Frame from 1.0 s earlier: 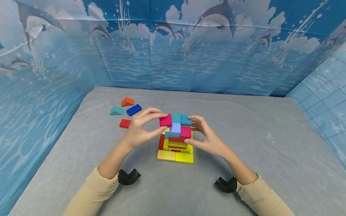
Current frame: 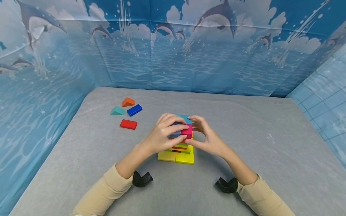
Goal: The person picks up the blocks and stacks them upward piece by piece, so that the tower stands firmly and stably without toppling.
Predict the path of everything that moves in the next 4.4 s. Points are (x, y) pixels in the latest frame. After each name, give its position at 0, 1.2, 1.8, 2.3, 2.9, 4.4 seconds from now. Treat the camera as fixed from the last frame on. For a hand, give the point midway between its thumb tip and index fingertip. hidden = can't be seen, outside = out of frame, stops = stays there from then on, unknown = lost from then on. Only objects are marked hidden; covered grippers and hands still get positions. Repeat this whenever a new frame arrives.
red rectangular block: (129, 124) (129, 124) (129, 124) (150, 110) (181, 116) (182, 117)
left hand: (193, 134) (138, 118) (132, 123) (152, 113) (181, 117) (182, 116)

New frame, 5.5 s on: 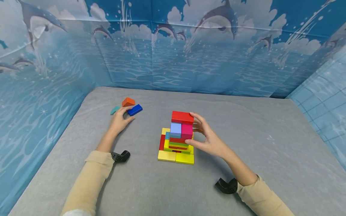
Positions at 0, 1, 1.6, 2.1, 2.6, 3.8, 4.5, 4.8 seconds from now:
dark blue rectangular block: (135, 110) (161, 120) (179, 128) (182, 128) stops
teal triangular block: (115, 110) (115, 110) (115, 110) (115, 110) (115, 110) (118, 111) (139, 100) (168, 106)
left hand: (138, 112) (161, 123) (178, 131) (181, 130) (183, 129) (123, 110) (143, 101) (171, 106)

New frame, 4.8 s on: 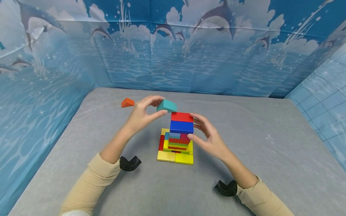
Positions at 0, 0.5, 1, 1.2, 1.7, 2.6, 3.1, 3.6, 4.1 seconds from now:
teal triangular block: (167, 106) (182, 113) stops
orange triangular block: (128, 103) (128, 103) (128, 103) (128, 103) (128, 103) (130, 103) (156, 103) (179, 123) (184, 124)
left hand: (170, 106) (188, 113) (189, 114) (185, 109) (140, 97) (137, 101) (159, 105) (183, 128) (188, 128)

